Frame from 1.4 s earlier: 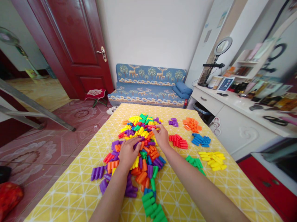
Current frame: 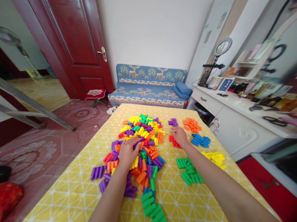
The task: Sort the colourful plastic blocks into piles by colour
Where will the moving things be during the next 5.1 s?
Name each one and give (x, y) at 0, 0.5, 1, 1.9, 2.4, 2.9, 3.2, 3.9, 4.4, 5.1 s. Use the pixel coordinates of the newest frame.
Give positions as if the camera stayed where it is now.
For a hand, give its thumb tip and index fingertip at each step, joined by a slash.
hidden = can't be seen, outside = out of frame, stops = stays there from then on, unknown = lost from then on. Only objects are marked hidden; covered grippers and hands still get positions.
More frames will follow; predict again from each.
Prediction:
yellow plastic block: (145, 134) (143, 133) (143, 134) (161, 143) (216, 159) (215, 159) hidden hidden hidden hidden
yellow plastic block: hidden hidden hidden hidden hidden (137, 150) (138, 152) (157, 162) (197, 153) (203, 156)
left hand: (140, 143)/(143, 139) (140, 143)/(142, 139) (141, 143)/(135, 131) (143, 147)/(147, 144) (143, 147)/(147, 145) (144, 147)/(146, 143) (142, 156)/(144, 144) (155, 162)/(161, 153) (144, 157)/(148, 147) (139, 154)/(140, 147)
right hand: (171, 129)/(170, 130) (141, 134)/(140, 125) (143, 136)/(140, 132) (161, 147)/(161, 144) (217, 157)/(216, 154) (214, 157)/(213, 153) (203, 157)/(199, 153) (156, 168)/(158, 155) (200, 157)/(201, 150) (216, 159)/(218, 156)

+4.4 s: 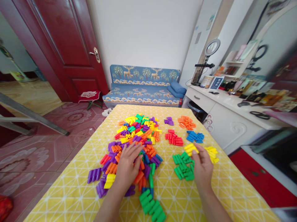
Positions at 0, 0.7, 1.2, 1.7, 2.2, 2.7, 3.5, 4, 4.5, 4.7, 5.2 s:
yellow plastic block: (191, 149) (196, 151) stops
green plastic block: (157, 212) (157, 212) (156, 208) (169, 175) (174, 152) (171, 151) stops
green plastic block: (153, 169) (153, 169) (153, 169) (153, 169) (153, 169) (153, 169) (179, 149) stops
left hand: (141, 156)/(145, 147) (136, 154)/(137, 147) stops
right hand: (194, 152)/(195, 146) (209, 153)/(211, 150) (155, 220)/(157, 194) (174, 180)/(164, 164) (176, 155)/(173, 147) (160, 168)/(152, 163) (180, 149)/(180, 146) (180, 147)/(180, 148) (178, 149)/(176, 150) (174, 150)/(172, 150) (153, 174)/(145, 172)

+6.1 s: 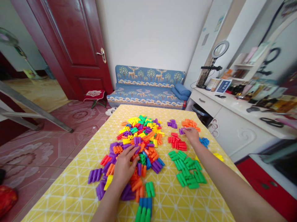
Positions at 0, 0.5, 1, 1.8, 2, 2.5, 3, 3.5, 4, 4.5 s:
purple plastic block: (182, 131) (179, 127) (176, 124) stops
purple plastic block: (157, 166) (157, 166) (157, 166) (156, 170) (158, 169) (181, 127) (175, 128) stops
left hand: (137, 156)/(139, 147) (136, 156)/(139, 147) (137, 156)/(139, 147) (137, 156)/(140, 147) (137, 156)/(139, 147) (137, 156)/(139, 147) (136, 156)/(139, 147) (136, 156)/(139, 147) (137, 157)/(141, 150) (140, 158)/(141, 155)
right hand: (183, 129)/(184, 130) (179, 127)/(179, 128) (177, 125)/(176, 124) (156, 176)/(151, 165) (158, 174)/(154, 163) (179, 129)/(180, 126) (177, 127)/(176, 129) (175, 125)/(173, 129) (153, 162)/(151, 149) (154, 162)/(151, 158)

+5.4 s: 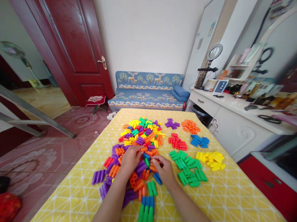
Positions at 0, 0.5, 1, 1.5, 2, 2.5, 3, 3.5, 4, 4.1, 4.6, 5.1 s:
orange plastic block: (154, 165) (154, 162) (152, 160) (169, 143) (183, 136) (194, 130) stops
orange plastic block: hidden hidden hidden (153, 152) (153, 152) (153, 152) (153, 152) (153, 152) (154, 154) (155, 153) (156, 150) (159, 148)
left hand: (143, 152)/(145, 148) (150, 160)/(149, 161) (146, 154)/(146, 157) (145, 156)/(147, 155) (145, 155)/(146, 154) (145, 156)/(145, 147) (151, 153)/(147, 142) (153, 154)/(153, 146) (148, 148)/(151, 145) (149, 149)/(151, 144) (149, 152)/(151, 144) (151, 152)/(151, 144)
right hand: (154, 160)/(151, 160) (149, 165)/(149, 158) (155, 159)/(154, 158) (171, 146)/(172, 142) unknown

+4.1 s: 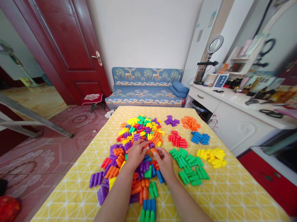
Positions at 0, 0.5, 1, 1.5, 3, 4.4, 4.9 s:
orange plastic block: (155, 152) (156, 149) (159, 148) (189, 120) hidden hidden hidden
right hand: (155, 153)/(155, 149) (160, 149)/(159, 147) (162, 150)/(162, 146) (189, 120)/(190, 118) (154, 151)/(154, 146) (156, 149)/(156, 146) (157, 148)/(159, 143)

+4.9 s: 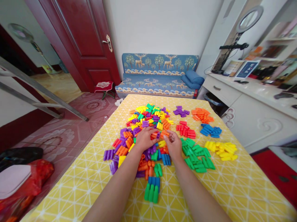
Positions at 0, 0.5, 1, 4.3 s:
orange plastic block: (165, 134) (194, 115) (206, 116) hidden
left hand: (158, 139)/(159, 131) (158, 139)/(159, 131) (157, 139)/(159, 131) (145, 119)/(148, 114)
right hand: (164, 135)/(166, 131) (194, 118)/(198, 115) (209, 116)/(210, 114) (177, 133)/(175, 129)

